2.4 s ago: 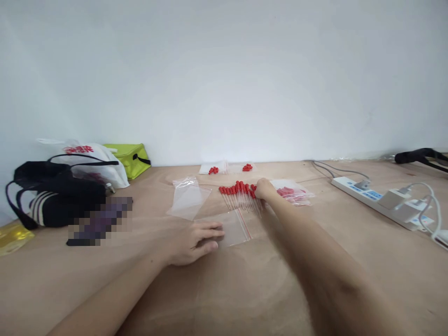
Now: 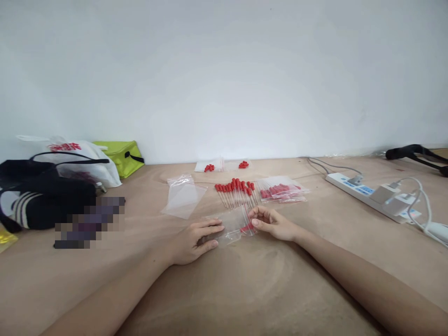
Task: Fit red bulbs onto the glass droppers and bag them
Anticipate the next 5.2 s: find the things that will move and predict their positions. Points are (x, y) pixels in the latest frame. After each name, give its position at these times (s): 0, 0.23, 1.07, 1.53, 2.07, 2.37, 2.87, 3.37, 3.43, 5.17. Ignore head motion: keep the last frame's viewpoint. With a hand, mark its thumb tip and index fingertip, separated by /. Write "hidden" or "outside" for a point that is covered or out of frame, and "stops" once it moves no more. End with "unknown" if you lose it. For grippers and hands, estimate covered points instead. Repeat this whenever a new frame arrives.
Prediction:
glass dropper with red bulb: hidden (254, 194) (254, 194) (259, 198) (265, 204) (249, 218) (237, 228) hidden hidden hidden
glass dropper with red bulb: hidden hidden hidden hidden hidden hidden (251, 198) (250, 190) (252, 185) (236, 227)
right hand: (252, 228)/(251, 223) (246, 226)/(253, 228) (258, 195)/(257, 195) unknown

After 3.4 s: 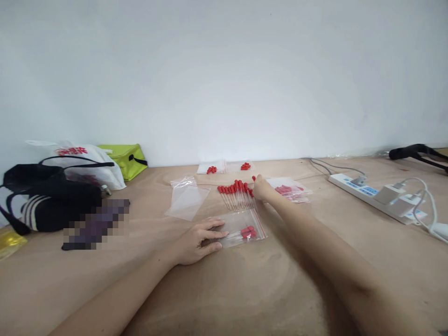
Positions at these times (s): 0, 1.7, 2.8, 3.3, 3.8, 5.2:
glass dropper with red bulb: (255, 186) (239, 228) hidden hidden hidden hidden
glass dropper with red bulb: (253, 199) hidden (246, 220) (239, 224) hidden hidden
glass dropper with red bulb: hidden hidden (251, 197) (251, 197) (260, 189) (242, 220)
left hand: (221, 246)/(230, 235) (220, 247)/(231, 234) (221, 245)/(230, 223) (221, 246)/(231, 233) (220, 247)/(231, 233) (222, 248)/(231, 223)

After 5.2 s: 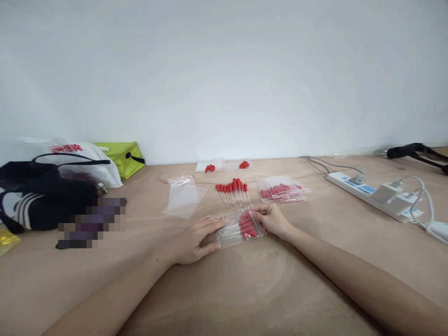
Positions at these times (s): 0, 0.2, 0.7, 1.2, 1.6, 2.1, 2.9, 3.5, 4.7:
clear zip bag: (237, 227) (237, 227) (244, 219) (273, 189) stops
clear zip bag: (184, 199) (184, 199) (184, 199) (186, 198) (206, 211) (232, 234) (239, 233) (239, 231) (240, 227)
glass dropper with red bulb: hidden hidden hidden (247, 194) (247, 194) (253, 198) (266, 209) (274, 207) (243, 228)
left hand: (220, 246)/(229, 222) (219, 246)/(229, 224) (217, 236)/(225, 216) (192, 208)/(185, 199) (201, 230)/(205, 216) (221, 254)/(233, 239) (227, 252)/(232, 228) (221, 245)/(230, 228) (222, 246)/(228, 227)
right hand: (247, 212)/(248, 218) (247, 212)/(252, 211) (254, 202)/(261, 207) (274, 190)/(280, 187) (260, 190)/(258, 189) unknown

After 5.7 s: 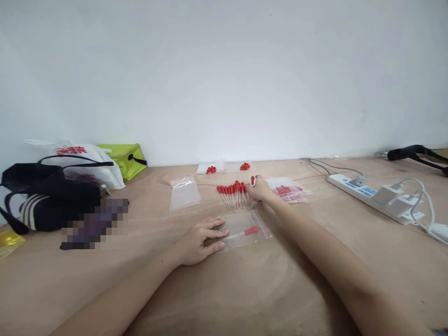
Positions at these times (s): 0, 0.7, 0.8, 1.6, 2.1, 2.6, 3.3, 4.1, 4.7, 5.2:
glass dropper with red bulb: (253, 188) (254, 215) (253, 217) (241, 225) (241, 225) (241, 225) hidden hidden hidden hidden
glass dropper with red bulb: hidden hidden (247, 194) (247, 194) (254, 185) (273, 203) (245, 220) (242, 221) (242, 221) hidden
glass dropper with red bulb: hidden hidden hidden hidden hidden hidden (244, 192) (261, 196) (276, 201) (268, 207)
left hand: (223, 246)/(230, 233) (223, 245)/(229, 223) unknown
right hand: (252, 188)/(253, 179) (262, 211)/(263, 207) (259, 216)/(262, 209) (255, 194)/(253, 190) (250, 186)/(251, 179) (274, 198)/(282, 193) (251, 216)/(255, 220) unknown

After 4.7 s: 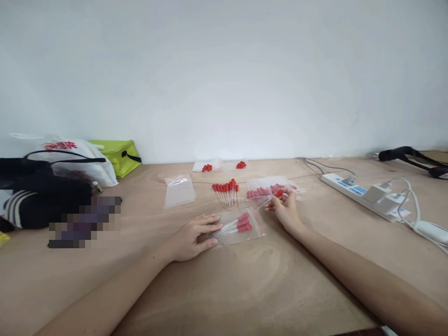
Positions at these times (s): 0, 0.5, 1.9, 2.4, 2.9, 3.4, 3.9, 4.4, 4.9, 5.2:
clear zip bag: (237, 226) (237, 225) (234, 224) (236, 224) (237, 223) (235, 223) (236, 222) (224, 232) (202, 229) (204, 221)
glass dropper with red bulb: (270, 199) (263, 205) (236, 219) hidden hidden hidden hidden hidden hidden hidden
glass dropper with red bulb: hidden (237, 194) (239, 190) (271, 195) (250, 207) (235, 215) hidden hidden hidden hidden
left hand: (216, 242)/(224, 227) (216, 242)/(224, 224) (215, 243)/(226, 228) (214, 241)/(225, 228) (215, 241)/(223, 220) (214, 241)/(223, 220) (214, 241)/(225, 224) (205, 227)/(217, 221) (221, 244)/(223, 227) (211, 235)/(223, 231)
right hand: (271, 196)/(281, 192) (264, 201)/(273, 198) (240, 194)/(240, 194) (268, 188)/(275, 180) (256, 200)/(255, 197) (242, 209)/(242, 214) (243, 210)/(242, 212) (239, 227)/(244, 223) (237, 230)/(234, 220) (238, 229)/(235, 219)

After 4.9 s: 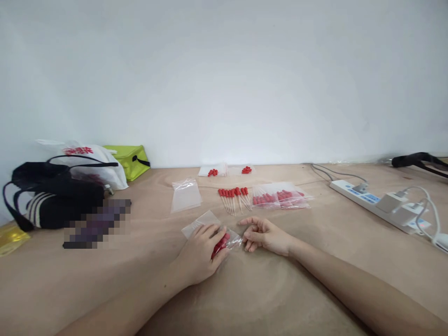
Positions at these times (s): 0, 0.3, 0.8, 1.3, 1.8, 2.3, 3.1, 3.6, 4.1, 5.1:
clear zip bag: (211, 235) (213, 227) (213, 207) (207, 203) stops
clear zip bag: (186, 195) (186, 195) (186, 195) (184, 192) (191, 184) (223, 243) (229, 230) (230, 231) (234, 233) (235, 233)
glass dropper with red bulb: hidden hidden hidden hidden (248, 197) (249, 195) (266, 203) (268, 207) (253, 218) (242, 232)
left hand: (228, 250)/(230, 232) (217, 240)/(229, 237) (215, 221)/(224, 219) (182, 194)/(168, 187) (182, 190)/(182, 190) (222, 239)/(226, 220) (227, 254)/(232, 228) (228, 257)/(235, 232) (230, 257)/(239, 227) (223, 249)/(229, 226)
right hand: (243, 236)/(241, 225) (245, 235)/(241, 225) (245, 236)/(241, 225) (244, 237)/(241, 226) (250, 224)/(249, 221) (246, 196)/(246, 193) (263, 198)/(272, 188) (267, 203)/(275, 196) (257, 216)/(258, 214) (248, 226)/(256, 225)

